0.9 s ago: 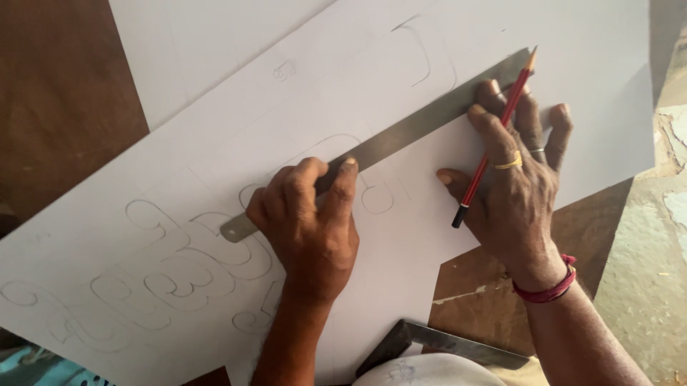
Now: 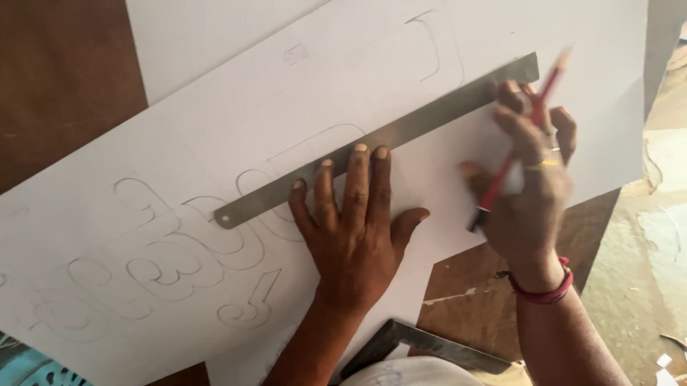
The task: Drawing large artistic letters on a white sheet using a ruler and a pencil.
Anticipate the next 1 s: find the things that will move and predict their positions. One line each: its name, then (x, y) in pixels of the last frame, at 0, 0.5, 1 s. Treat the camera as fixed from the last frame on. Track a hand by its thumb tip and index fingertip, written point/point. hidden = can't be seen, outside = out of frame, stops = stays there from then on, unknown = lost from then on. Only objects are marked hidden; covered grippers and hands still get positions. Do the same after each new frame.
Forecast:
red pencil with black end: (521, 139) (580, 97) (568, 95)
right hand: (455, 157)/(494, 112) (550, 95)/(570, 64) (537, 97)/(549, 74)

